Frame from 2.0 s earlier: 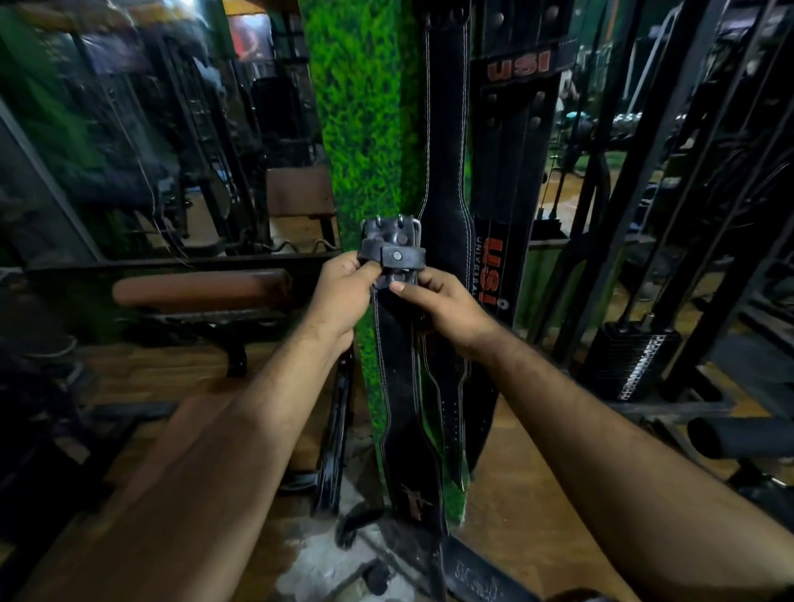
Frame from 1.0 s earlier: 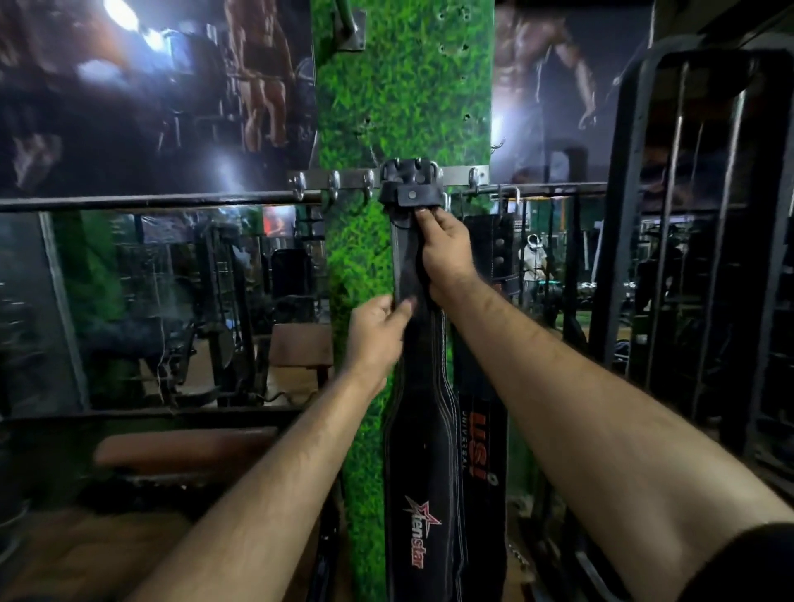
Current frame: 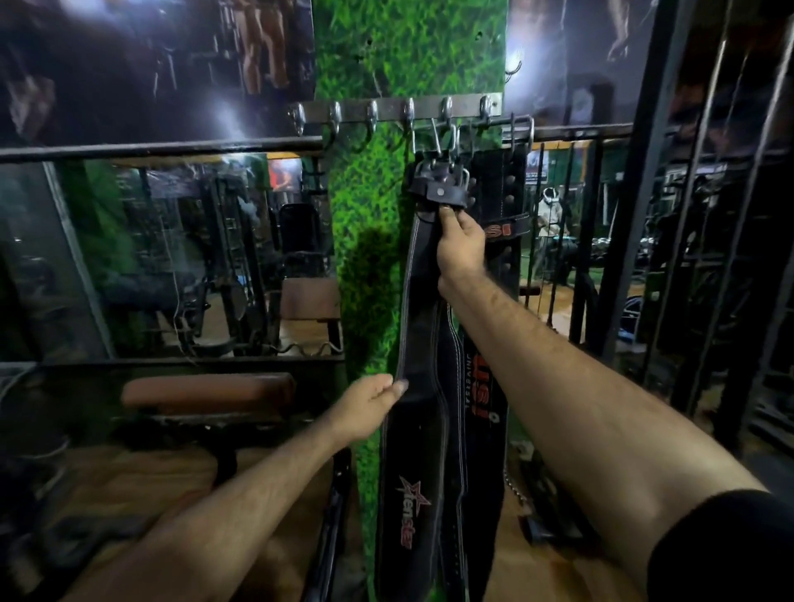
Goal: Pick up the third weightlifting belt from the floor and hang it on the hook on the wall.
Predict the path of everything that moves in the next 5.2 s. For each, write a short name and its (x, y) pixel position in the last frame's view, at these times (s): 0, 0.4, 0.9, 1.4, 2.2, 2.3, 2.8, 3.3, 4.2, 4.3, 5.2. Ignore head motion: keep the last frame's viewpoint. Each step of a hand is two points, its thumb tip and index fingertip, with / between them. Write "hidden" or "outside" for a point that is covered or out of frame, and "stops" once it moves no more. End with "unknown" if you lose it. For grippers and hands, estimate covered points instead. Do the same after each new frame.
black weightlifting belt with red star logo: (414, 434) (410, 430) (403, 435) (388, 459) (395, 444) (398, 450) (380, 512) (366, 489) (394, 363) (396, 367) (407, 383)
left hand: (414, 378)/(400, 399) (410, 389)/(397, 406) (385, 232)/(392, 235) (360, 225)/(372, 231) (335, 230)/(341, 237) (343, 243)/(342, 252) (373, 282)/(361, 277) (345, 234)/(359, 244) (382, 125)/(377, 147) (386, 132)/(388, 150) (403, 269)/(393, 288)
right hand: (440, 213)/(429, 231) (436, 208)/(435, 218) (393, 238)/(380, 246) (370, 415)/(384, 415) (382, 373)/(398, 396) (403, 318)/(395, 348) (382, 267)/(393, 281) (376, 241)/(375, 247) (402, 124)/(409, 148) (402, 130)/(414, 149) (408, 276)/(414, 300)

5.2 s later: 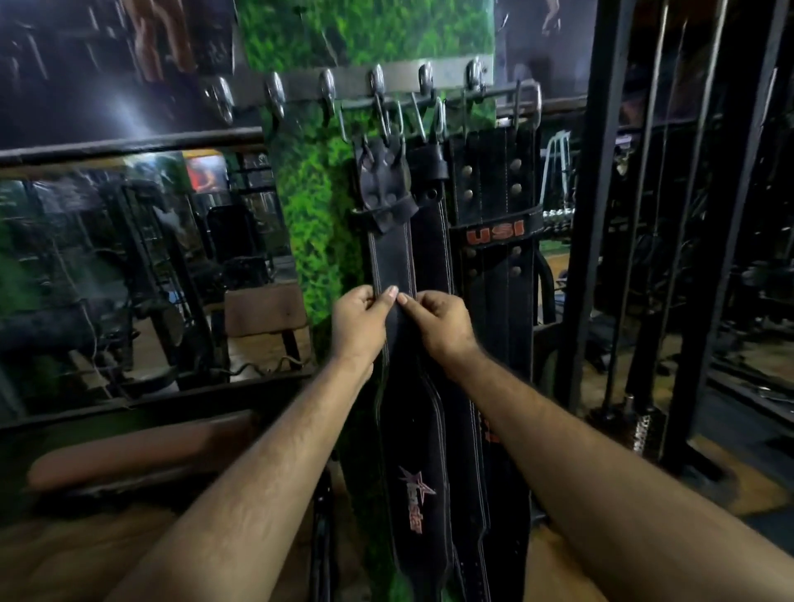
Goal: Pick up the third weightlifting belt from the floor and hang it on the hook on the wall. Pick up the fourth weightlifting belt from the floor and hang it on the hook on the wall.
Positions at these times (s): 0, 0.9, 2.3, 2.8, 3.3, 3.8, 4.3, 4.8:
black weightlifting belt with red star logo: (409, 422) (421, 447) hidden hidden hidden (384, 203) stops
left hand: (392, 289)/(383, 315) (422, 503)/(420, 498) outside outside outside outside outside outside
right hand: (400, 296)/(411, 326) (416, 514)/(422, 512) outside outside outside outside outside outside

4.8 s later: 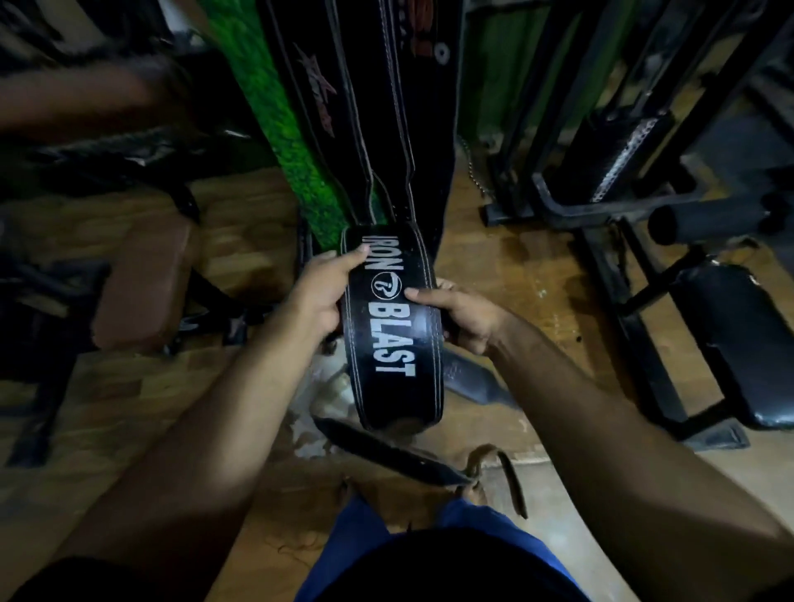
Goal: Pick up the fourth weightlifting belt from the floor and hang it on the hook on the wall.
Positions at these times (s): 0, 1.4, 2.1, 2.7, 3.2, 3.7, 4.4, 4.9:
black Iron Blast weightlifting belt: (388, 292) (240, 242) (313, 203) (309, 90) (268, 128) (325, 178) (294, 173) (279, 136)
left hand: (375, 246)/(372, 256) (167, 55)/(176, 39) outside unknown
right hand: (400, 289)/(393, 300) outside outside unknown

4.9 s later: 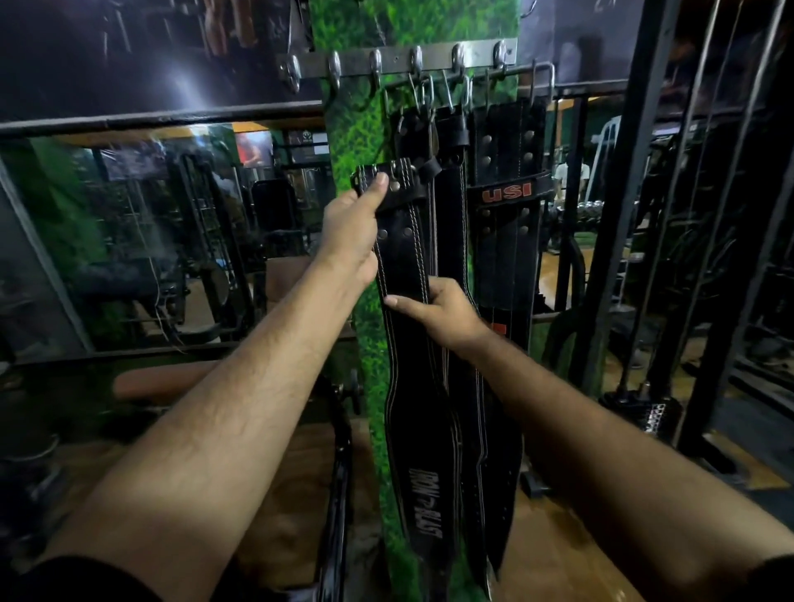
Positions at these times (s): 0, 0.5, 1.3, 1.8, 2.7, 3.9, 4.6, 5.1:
black Iron Blast weightlifting belt: (419, 441) (422, 452) (368, 495) (393, 493) (386, 427) (407, 367) (406, 392) (401, 399)
left hand: (387, 179)/(389, 189) (371, 194)/(376, 202) (349, 237)/(358, 249) (328, 230)/(332, 234) (355, 145)/(365, 167) (354, 113)/(366, 122) (394, 267)/(392, 278) (397, 415)/(397, 410)
right hand: (388, 309)/(397, 314) (407, 417)/(418, 412) (372, 248)/(393, 251) (364, 239)/(383, 242) (387, 157)/(384, 176) (381, 114)/(397, 115) (391, 283)/(411, 302) (401, 422)/(402, 414)

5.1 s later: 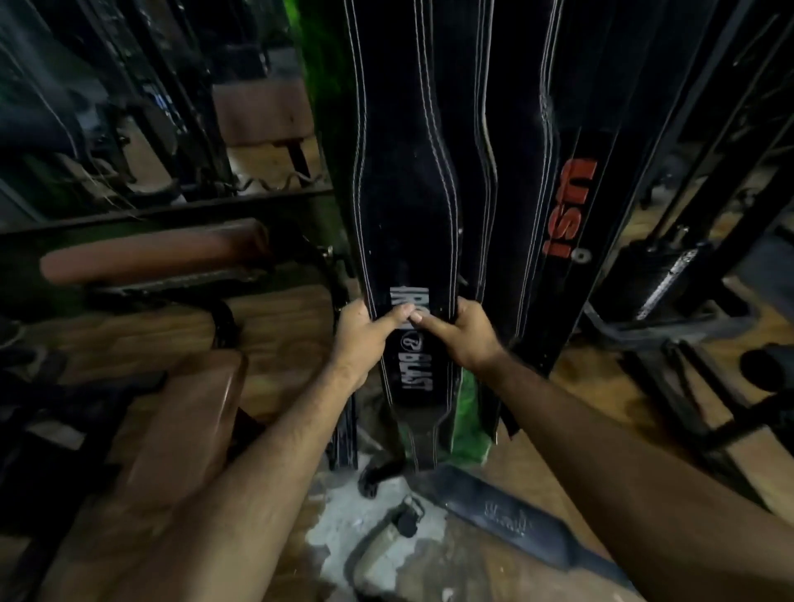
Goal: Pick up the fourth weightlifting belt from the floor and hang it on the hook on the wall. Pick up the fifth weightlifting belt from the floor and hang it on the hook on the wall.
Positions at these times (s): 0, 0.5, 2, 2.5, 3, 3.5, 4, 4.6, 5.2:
black Iron Blast weightlifting belt: (409, 279) (424, 326) hidden hidden hidden hidden hidden hidden hidden
black weightlifting belt with outlined USI logo: (490, 511) (490, 511) (490, 511) (479, 506) (468, 512) (479, 520) (490, 540) (514, 564) (406, 532)
left hand: (408, 309)/(407, 301) (429, 381)/(427, 377) (463, 565)/(465, 567) (466, 499)/(465, 500) (456, 506)/(453, 503) (457, 507)/(461, 495) (437, 452)/(429, 444) (425, 379)/(437, 386) (385, 382)/(376, 339)
right hand: (415, 317)/(415, 305) (424, 396)/(431, 391) (477, 569)/(477, 568) (491, 528)/(489, 514) (485, 525)/(486, 501) (475, 477)/(490, 489) (486, 459)/(486, 469) (498, 435)/(472, 450) (402, 333)/(406, 331)

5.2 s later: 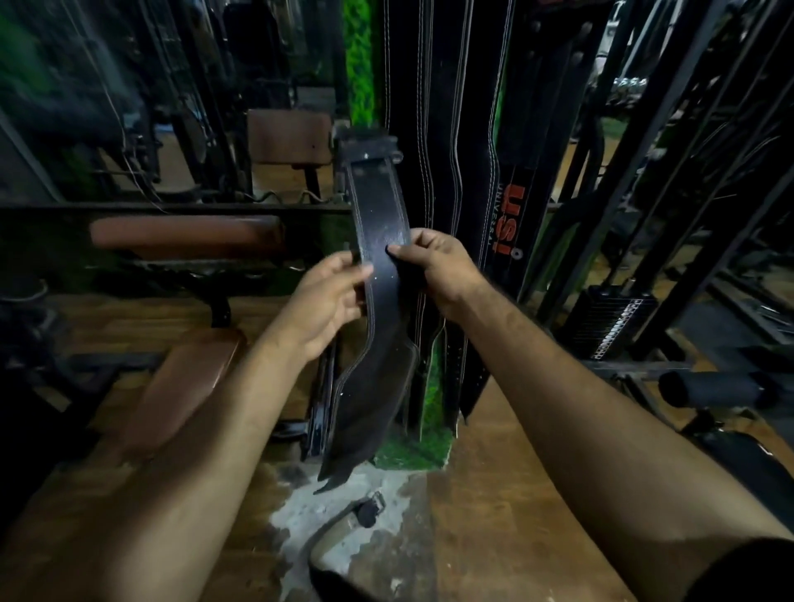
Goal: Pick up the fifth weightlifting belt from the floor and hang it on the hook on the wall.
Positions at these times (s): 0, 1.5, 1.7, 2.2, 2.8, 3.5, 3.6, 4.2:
black weightlifting belt with outlined USI logo: (376, 379) (424, 307) (425, 297) (408, 295) (423, 296) (452, 294) (453, 301) (462, 340)
left hand: (378, 269)/(374, 260) outside/(360, 3) outside outside (440, 97)/(426, 130) (451, 234)/(447, 242) (459, 251)/(434, 258) (475, 55)/(462, 71)
right hand: (390, 253)/(392, 250) (388, 253)/(388, 238) (380, 208)/(381, 199) (412, 112)/(410, 153) outside/(474, 34) (492, 26)/(500, 78) (487, 39)/(494, 90) (494, 74)/(473, 138)

